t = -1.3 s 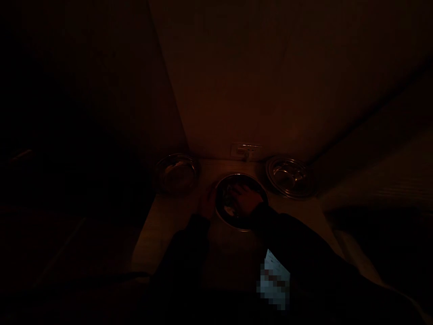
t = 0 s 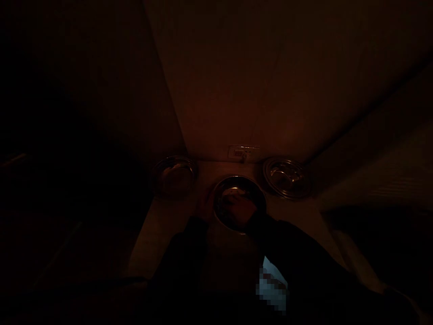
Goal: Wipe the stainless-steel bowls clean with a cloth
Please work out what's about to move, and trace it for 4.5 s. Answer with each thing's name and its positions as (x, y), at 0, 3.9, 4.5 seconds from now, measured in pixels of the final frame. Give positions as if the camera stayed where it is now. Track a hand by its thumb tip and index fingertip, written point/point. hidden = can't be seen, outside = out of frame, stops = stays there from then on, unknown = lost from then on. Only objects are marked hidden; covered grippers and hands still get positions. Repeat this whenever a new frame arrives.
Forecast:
dark green cloth: (234, 206) (233, 224) (230, 221)
left hand: (213, 190)/(217, 185) (217, 207)/(219, 201) (212, 204)/(216, 201)
right hand: (228, 212)/(220, 206) (222, 229)/(217, 212) (218, 223)/(215, 214)

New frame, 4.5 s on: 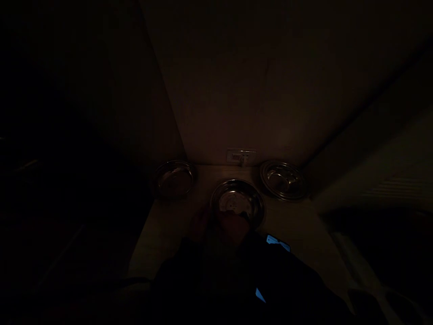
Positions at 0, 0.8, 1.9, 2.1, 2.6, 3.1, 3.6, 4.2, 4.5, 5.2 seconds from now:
dark green cloth: (228, 223) (232, 221) (231, 223) (235, 223) (233, 223) (238, 223) (245, 221) (246, 220) (236, 224) (241, 223)
left hand: (211, 206)/(215, 203) (210, 203)/(212, 201) (210, 201)/(210, 195) stops
right hand: (216, 225)/(214, 216) (221, 225)/(216, 217) (221, 229)/(216, 221) (225, 231)/(218, 222) (221, 231)/(215, 221) (229, 234)/(224, 229) (237, 235)/(229, 229) (240, 235)/(233, 230) (225, 234)/(222, 226) (233, 235)/(228, 228)

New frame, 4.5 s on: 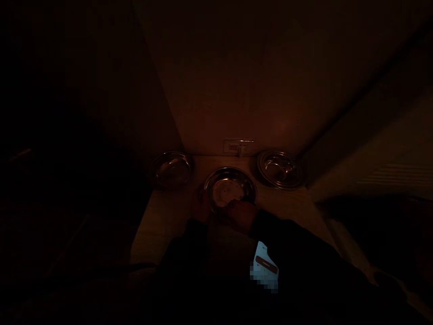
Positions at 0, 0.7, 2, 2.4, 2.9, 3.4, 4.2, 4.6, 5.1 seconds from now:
dark green cloth: (232, 211) (236, 210) (243, 209) (235, 214) (233, 215) (228, 213) (234, 213) (232, 213) (236, 212)
left hand: (205, 189)/(205, 184) (204, 190)/(204, 184) (205, 187)/(206, 182) (206, 187)/(207, 181) (208, 184)/(210, 179) (208, 199)/(207, 188) (208, 195)/(205, 187) (207, 193)/(207, 186) (205, 192)/(205, 185)
right hand: (220, 221)/(218, 214) (228, 222)/(224, 216) (235, 224)/(229, 218) (226, 225)/(222, 218) (221, 224)/(220, 217) (219, 220)/(218, 211) (227, 222)/(223, 216) (222, 222)/(222, 216) (227, 224)/(225, 218)

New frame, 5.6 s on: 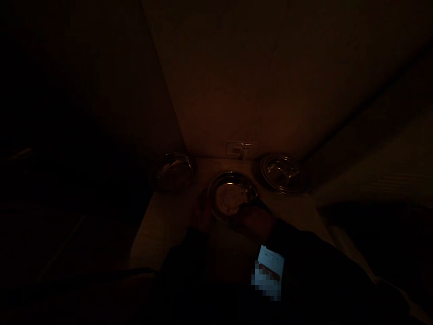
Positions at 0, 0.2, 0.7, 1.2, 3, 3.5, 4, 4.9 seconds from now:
dark green cloth: (243, 215) (231, 217) (230, 219) (231, 219) (239, 221) (243, 221) (245, 223) (238, 224)
right hand: (234, 231)/(230, 224) (220, 225)/(219, 217) (221, 227)/(221, 220) (222, 229)/(222, 221) (231, 231)/(226, 220) (237, 233)/(227, 222) (237, 234)/(231, 225) (230, 234)/(226, 223)

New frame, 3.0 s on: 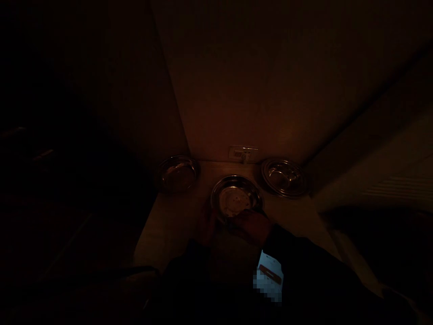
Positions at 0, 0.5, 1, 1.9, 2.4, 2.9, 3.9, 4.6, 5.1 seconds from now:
right hand: (232, 232)/(228, 222) (238, 233)/(229, 223) (239, 235)/(232, 226) (232, 235)/(228, 224) (237, 241)/(229, 227) (231, 233)/(227, 223) (237, 238)/(231, 227) (231, 237)/(227, 228) (238, 240)/(230, 228)

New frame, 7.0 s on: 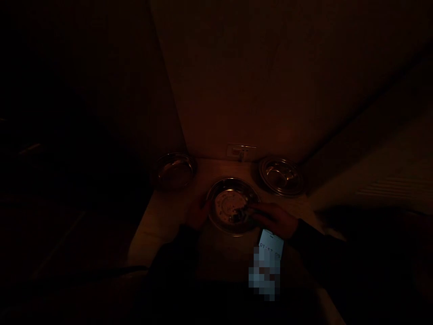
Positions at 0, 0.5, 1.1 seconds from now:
dark green cloth: (244, 215) (249, 206) (237, 209)
left hand: (213, 197)/(214, 192) (235, 208)/(228, 192) (238, 201)/(239, 195)
right hand: (252, 215)/(243, 208) (255, 186)/(245, 185) (235, 222)/(236, 189)

